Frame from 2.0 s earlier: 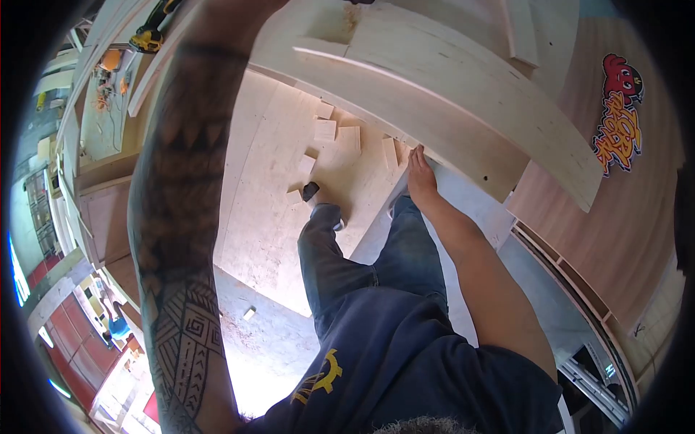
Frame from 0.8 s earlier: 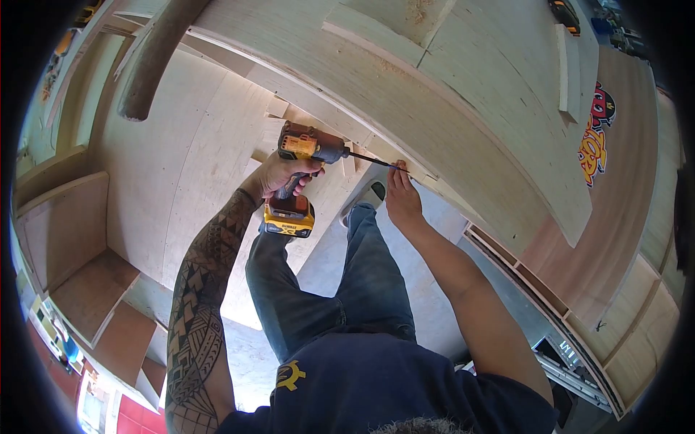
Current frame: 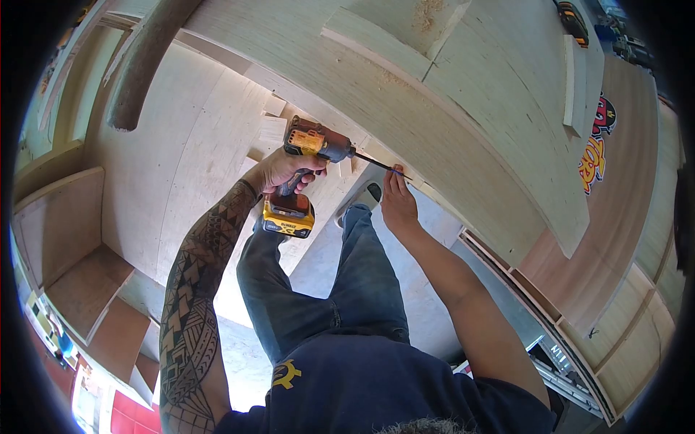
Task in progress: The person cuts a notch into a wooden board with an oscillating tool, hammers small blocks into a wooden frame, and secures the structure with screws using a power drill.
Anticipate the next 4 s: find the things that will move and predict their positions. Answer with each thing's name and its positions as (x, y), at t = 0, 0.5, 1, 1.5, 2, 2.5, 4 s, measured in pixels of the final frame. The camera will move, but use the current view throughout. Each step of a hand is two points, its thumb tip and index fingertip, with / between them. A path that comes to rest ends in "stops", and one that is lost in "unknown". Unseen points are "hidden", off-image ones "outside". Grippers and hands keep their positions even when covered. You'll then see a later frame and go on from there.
yellow and black cordless drill: (301, 171) (304, 172) (311, 174) (316, 178) (203, 282) (244, 331) (297, 294)
left hand: (324, 164)/(323, 168) (331, 163)/(324, 173) (340, 166)/(332, 174) (341, 169)/(338, 177) (194, 260)/(208, 255) (233, 319)/(243, 309) (305, 281)/(307, 277)
right hand: (383, 195)/(392, 172) (386, 190)/(392, 172) (386, 190)/(391, 172) (385, 192)/(390, 173) (509, 268)/(470, 207) outside (366, 203)/(361, 201)

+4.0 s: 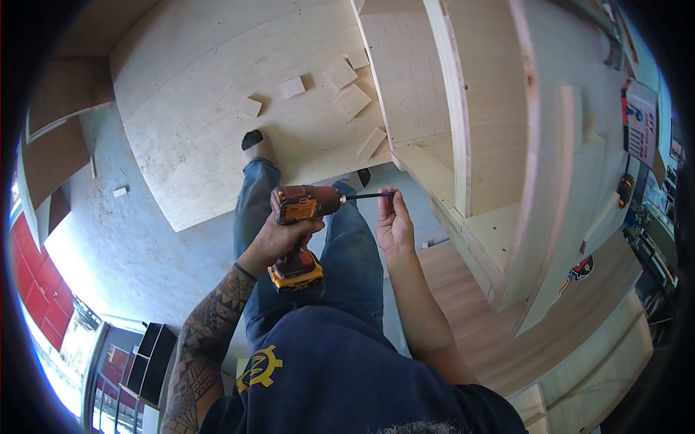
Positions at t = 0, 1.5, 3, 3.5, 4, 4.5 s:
yellow and black cordless drill: (298, 230) (339, 125) (374, 113) (374, 116) (281, 146) (151, 234)
small dark screw: (389, 194) (381, 131) (398, 137) (399, 139) hidden hidden
left hand: (318, 223)/(317, 220) (356, 122)/(352, 127) (390, 115)/(382, 118) (390, 119)/(382, 123) (283, 123)/(291, 131) (130, 210)/(144, 201)
right hand: (399, 194)/(395, 190) (405, 162)/(416, 149) (405, 161)/(417, 150) (405, 160)/(415, 150) (370, 167)/(382, 156) unknown

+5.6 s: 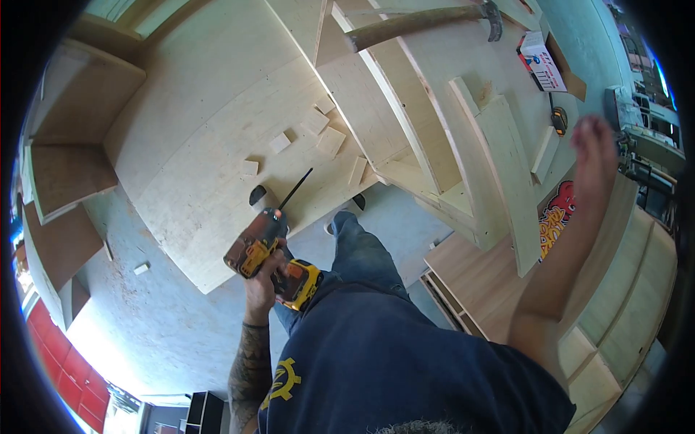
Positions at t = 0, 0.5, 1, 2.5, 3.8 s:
yellow and black cordless drill: (271, 258) (301, 234) (315, 223) (368, 152) (366, 173)
small dark screw: hidden (379, 188) (390, 191) (412, 169) (413, 174)
left hand: (277, 255)/(280, 244) (315, 232)/(317, 224) (330, 220)/(331, 219) (389, 148)/(383, 155) (386, 161)/(383, 170)
right hand: (584, 121)/(581, 112) (382, 191)/(379, 188) (395, 191)/(391, 187) (437, 208)/(452, 205) (408, 235)/(413, 232)

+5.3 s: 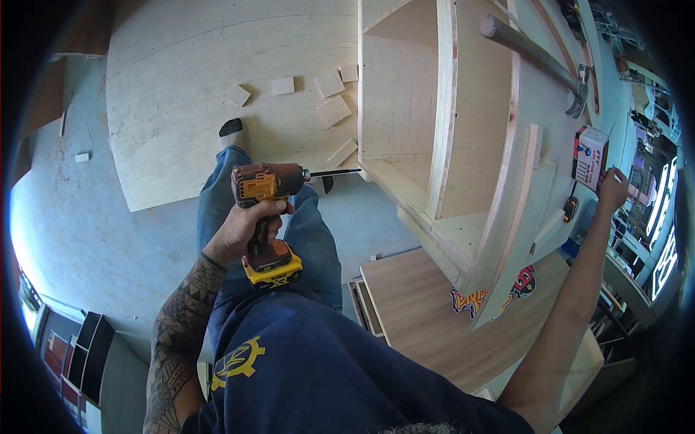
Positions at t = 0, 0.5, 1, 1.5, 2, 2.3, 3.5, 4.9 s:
yellow and black cordless drill: (265, 217) (276, 199) (290, 165) (283, 125) (279, 135) (297, 127) (345, 135) (382, 130)
small dark screw: (616, 177) (410, 219) (347, 174) (321, 118) (322, 121) (346, 134) (382, 167) (403, 167)
left hand: (280, 207)/(288, 207) (292, 183)/(297, 187) (308, 156)/(305, 160) (297, 120)/(291, 125) (290, 129)/(287, 130) (312, 121)/(309, 123) (364, 139)/(358, 140) (399, 141)/(391, 139)
right hand: (610, 169)/(613, 172) (410, 215)/(407, 208) (349, 178)/(347, 177) (319, 125)/(321, 123) (322, 122)/(326, 120) (348, 137)/(349, 136) (388, 170)/(387, 164) (409, 216)/(419, 222)

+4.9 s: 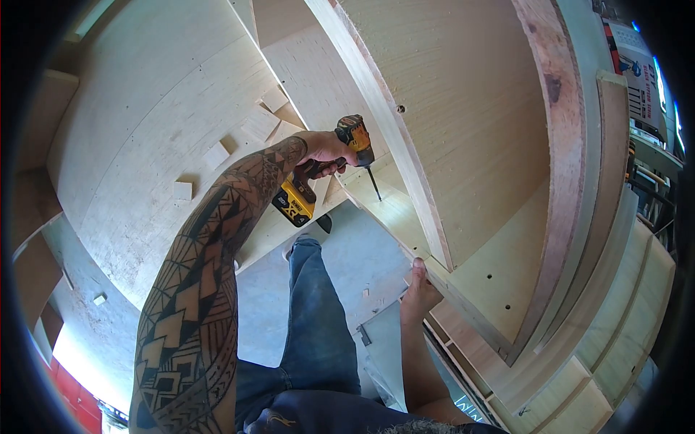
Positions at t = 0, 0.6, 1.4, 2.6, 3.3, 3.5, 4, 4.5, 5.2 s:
yellow and black cordless drill: (328, 165) (310, 205) hidden (669, 178) stops
notched plywood board: (610, 212) (610, 212) (610, 212) (349, 390) (363, 243) (390, 234) (384, 240) (387, 237) (382, 232)
left hand: (358, 166)/(345, 169) (340, 195)/(329, 203) unknown
right hand: (415, 261)/(433, 256) (414, 262)/(428, 255) (477, 336)/(476, 332) (426, 408)/(486, 378) (545, 382)/(603, 343) (508, 353)/(585, 293) (514, 348)/(583, 287) (511, 353)/(579, 287) (495, 349)/(578, 286)

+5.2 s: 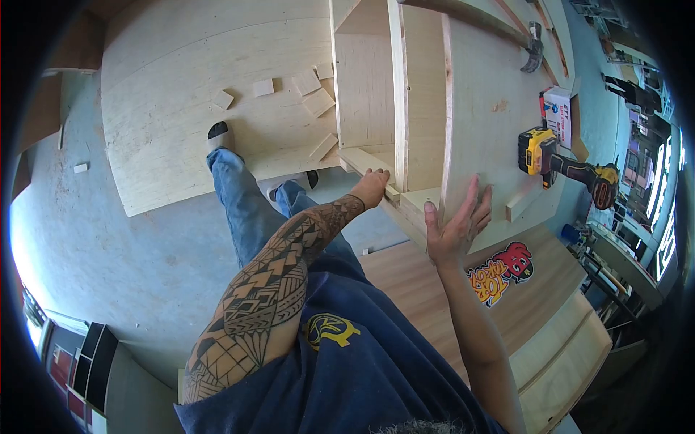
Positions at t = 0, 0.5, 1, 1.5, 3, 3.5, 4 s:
claw hammer with wooden handle: (478, 18) (478, 18) (482, 22) (325, 152) (353, 223) stops
left hand: (378, 187)/(385, 178) (362, 148)/(359, 125) (483, 32)/(488, 11) (331, 176)/(338, 189) (345, 226)/(355, 241) (345, 232)/(356, 247) (346, 233)/(354, 249)
right hand: (427, 205)/(479, 179) (437, 204)/(484, 181) (438, 205)/(486, 182) (434, 205)/(479, 181) (397, 200)/(412, 185) (401, 194)/(408, 180) (404, 194)/(409, 182)

